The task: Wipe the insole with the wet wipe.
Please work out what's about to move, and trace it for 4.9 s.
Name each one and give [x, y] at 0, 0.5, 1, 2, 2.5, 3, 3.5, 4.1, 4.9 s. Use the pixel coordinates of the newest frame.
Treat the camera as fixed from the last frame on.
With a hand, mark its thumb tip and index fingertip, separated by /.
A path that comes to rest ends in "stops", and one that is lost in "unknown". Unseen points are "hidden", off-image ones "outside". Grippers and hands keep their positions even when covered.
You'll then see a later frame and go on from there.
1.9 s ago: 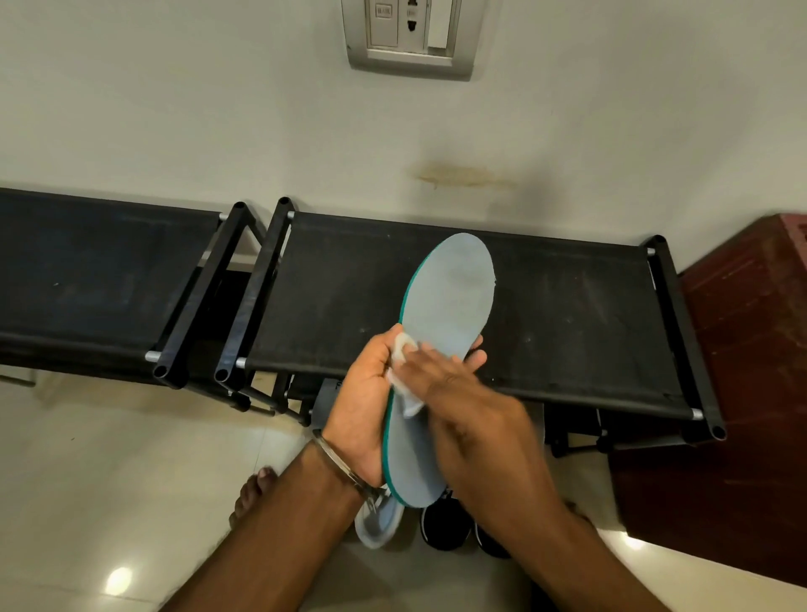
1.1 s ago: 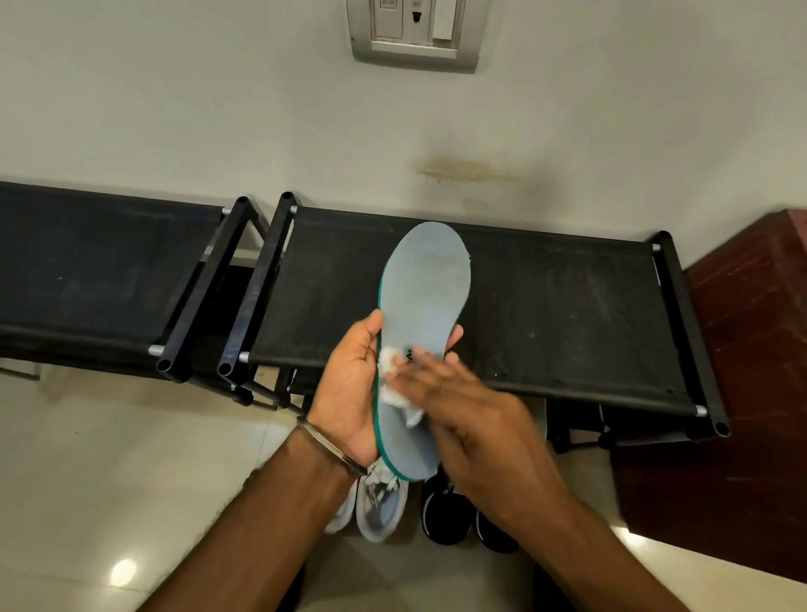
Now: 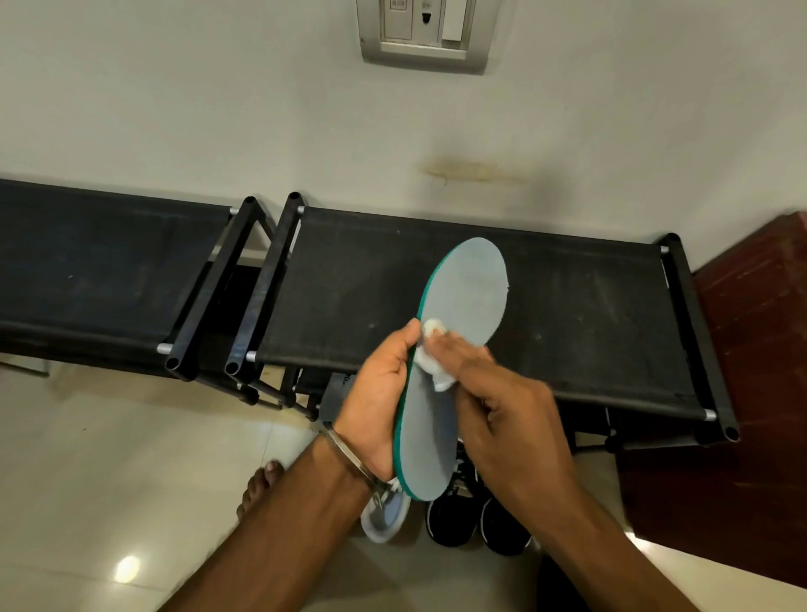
light blue insole with teal edge: [445, 361] [462, 374] [404, 345] [455, 335] [401, 314] [392, 310] [385, 309] [386, 311] [424, 333]
white wet wipe: [434, 355] [474, 331] [384, 400] [439, 352] [386, 386] [410, 384] [394, 400] [403, 403] [403, 402]
left hand: [421, 318]/[478, 334] [446, 333]/[500, 353] [381, 308]/[431, 313] [426, 326]/[475, 327] [372, 307]/[419, 301] [361, 305]/[409, 295] [353, 302]/[401, 293] [354, 302]/[404, 292] [395, 318]/[445, 323]
right hand: [445, 389]/[430, 334] [486, 369]/[475, 316] [418, 416]/[386, 368] [453, 379]/[434, 329] [421, 425]/[388, 380] [431, 406]/[401, 369] [429, 417]/[396, 386] [430, 417]/[398, 385] [413, 412]/[395, 383]

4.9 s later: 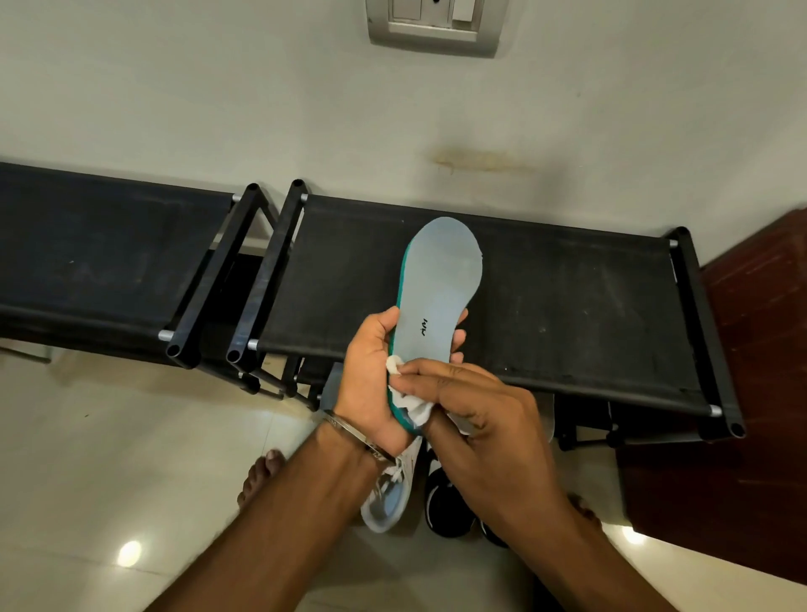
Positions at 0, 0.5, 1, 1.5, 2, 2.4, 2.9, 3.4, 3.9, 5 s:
light blue insole with teal edge: [429, 323] [463, 340] [420, 317] [433, 321] [465, 340] [437, 327] [456, 339] [447, 344] stops
white wet wipe: [406, 392] [447, 360] [403, 398] [422, 385] [471, 350] [411, 397] [442, 372] [505, 329] [420, 382] [520, 319]
left hand: [399, 308]/[449, 314] [435, 325]/[484, 327] [394, 303]/[442, 305] [402, 309]/[452, 311] [448, 330]/[496, 330] [411, 313]/[467, 327] [434, 325]/[478, 331] [428, 317]/[472, 323] [433, 328]/[488, 338] [429, 319]/[479, 332]
right hand: [417, 402]/[399, 373] [452, 369]/[441, 342] [422, 406]/[401, 383] [436, 401]/[415, 371] [478, 363]/[471, 332] [431, 400]/[404, 377] [448, 385]/[429, 357] [504, 336]/[501, 307] [428, 396]/[415, 364] [517, 336]/[515, 306]

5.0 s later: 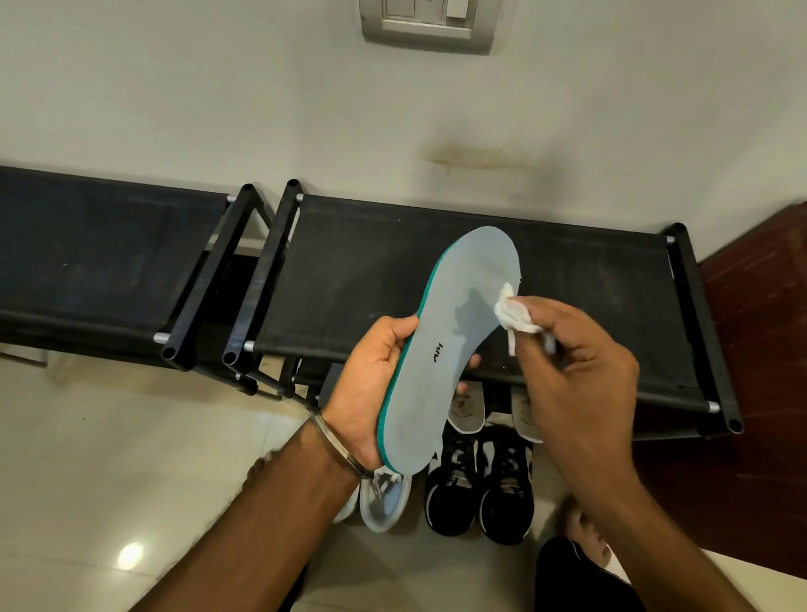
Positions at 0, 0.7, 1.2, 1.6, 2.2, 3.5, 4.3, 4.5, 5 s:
light blue insole with teal edge: [445, 344] [456, 370] [456, 406] [441, 391] [445, 393] [438, 397] [412, 378] [419, 386] [398, 357]
white wet wipe: [516, 317] [495, 330] [520, 317] [415, 360] [496, 315] [531, 308] [397, 383] [495, 319] [386, 467]
left hand: [425, 318]/[475, 331] [440, 320]/[489, 335] [459, 336]/[507, 353] [426, 346]/[451, 339] [434, 325]/[481, 343] [446, 328]/[489, 344] [416, 306]/[462, 318] [423, 323]/[470, 337] [379, 305]/[432, 321]
right hand: [514, 334]/[511, 304] [492, 347]/[490, 313] [518, 328]/[520, 300] [433, 379]/[428, 341] [516, 346]/[503, 310] [545, 341]/[528, 308] [436, 388]/[414, 364] [521, 343]/[506, 311] [414, 464]/[372, 456]

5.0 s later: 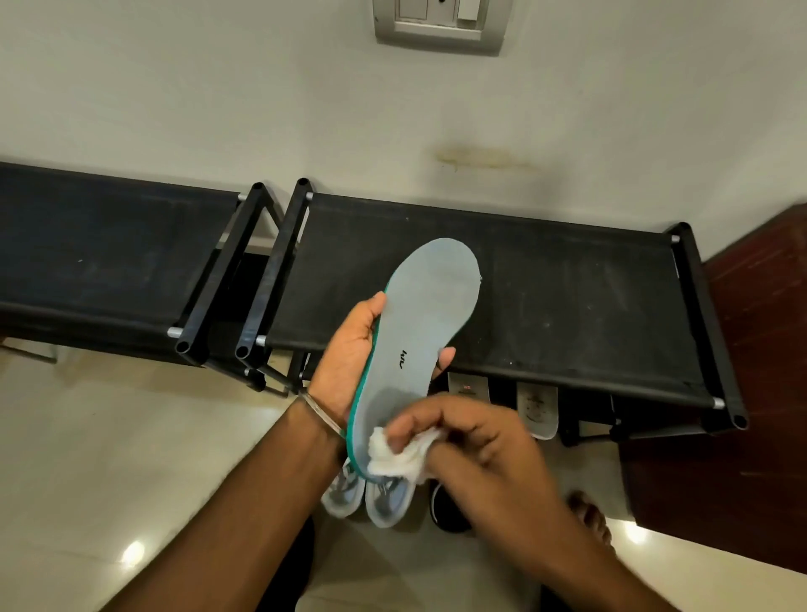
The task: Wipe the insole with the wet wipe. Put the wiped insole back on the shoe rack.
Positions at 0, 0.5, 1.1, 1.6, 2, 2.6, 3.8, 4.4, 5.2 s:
light blue insole with teal edge: [409, 351] [424, 401] [409, 528] [384, 538] [392, 459] [403, 393] [422, 400] [414, 379] [414, 379]
white wet wipe: [400, 453] [474, 456] [455, 556] [426, 556] [421, 480] [423, 403] [484, 414] [485, 403] [499, 437]
dirty beige insole with flag logo: [468, 387] [468, 387] [468, 387] [468, 387] [468, 387] [468, 387] [468, 387] [483, 396] [492, 418]
left hand: [391, 299]/[442, 315] [395, 342]/[420, 333] [385, 445]/[414, 430] [360, 485]/[385, 457] [370, 432]/[388, 411] [391, 376]/[395, 373] [420, 362]/[421, 364] [463, 360]/[464, 362] [452, 396]/[455, 370]
right hand: [427, 451]/[387, 442] [491, 447]/[458, 435] [463, 538]/[428, 543] [445, 544]/[407, 551] [434, 469]/[407, 465] [427, 399]/[418, 382] [489, 407]/[482, 387] [491, 397]/[483, 384] [515, 429]/[496, 413]

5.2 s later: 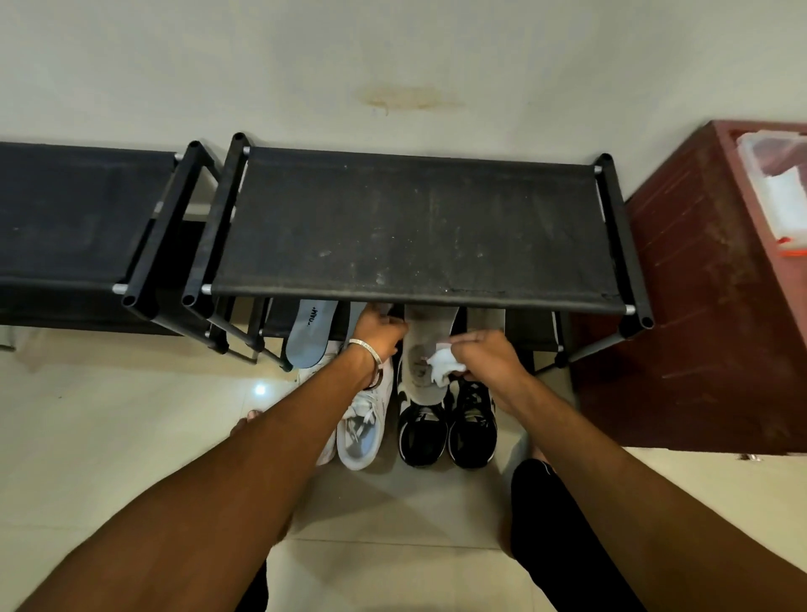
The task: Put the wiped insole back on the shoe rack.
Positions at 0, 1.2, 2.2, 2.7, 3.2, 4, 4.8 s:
white wet wipe: [444, 363] [439, 498] [475, 322] [474, 237] [446, 229] [434, 250] [434, 237]
dirty beige insole with flag logo: [427, 338] [403, 410] [401, 315] [411, 323] [420, 327] [411, 321] [407, 317]
left hand: [402, 334]/[403, 310] [390, 357]/[408, 366] [386, 231]/[442, 249] [407, 255]/[439, 262] [412, 243]/[428, 238] [419, 251]/[417, 254] [413, 230]/[420, 252]
right hand: [457, 355]/[440, 343] [454, 472]/[411, 473] [493, 315]/[457, 298] [489, 234]/[484, 230] [466, 223]/[463, 216] [455, 225]/[446, 227] [435, 235]/[435, 227]

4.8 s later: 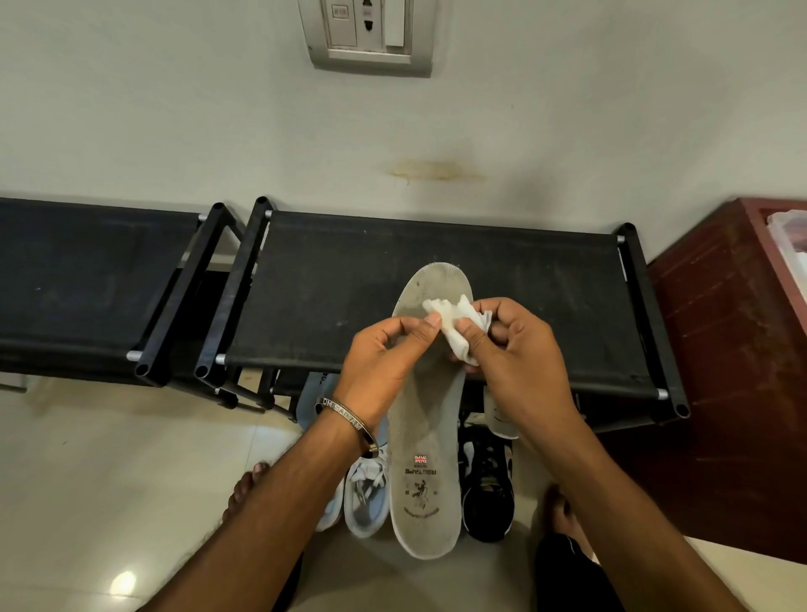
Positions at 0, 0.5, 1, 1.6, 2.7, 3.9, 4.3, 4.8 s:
white wet wipe: [458, 324] [454, 328] [451, 339] [447, 344] [475, 312] [466, 312] [506, 293] [441, 326]
dirty beige insole with flag logo: [427, 408] [429, 406] [425, 403] [423, 402] [435, 444] [436, 439] [435, 431] [436, 443]
left hand: [436, 319]/[442, 338] [436, 338]/[436, 341] [434, 326]/[435, 344] [429, 325]/[430, 340] [444, 358]/[458, 313] [433, 360]/[460, 315] [430, 356]/[455, 322] [437, 356]/[461, 323]
right hand: [458, 322]/[458, 314] [464, 320]/[461, 312] [443, 332]/[440, 333] [444, 330]/[439, 332] [478, 318]/[469, 288] [460, 325]/[453, 304] [496, 305]/[497, 277] [454, 332]/[445, 309]

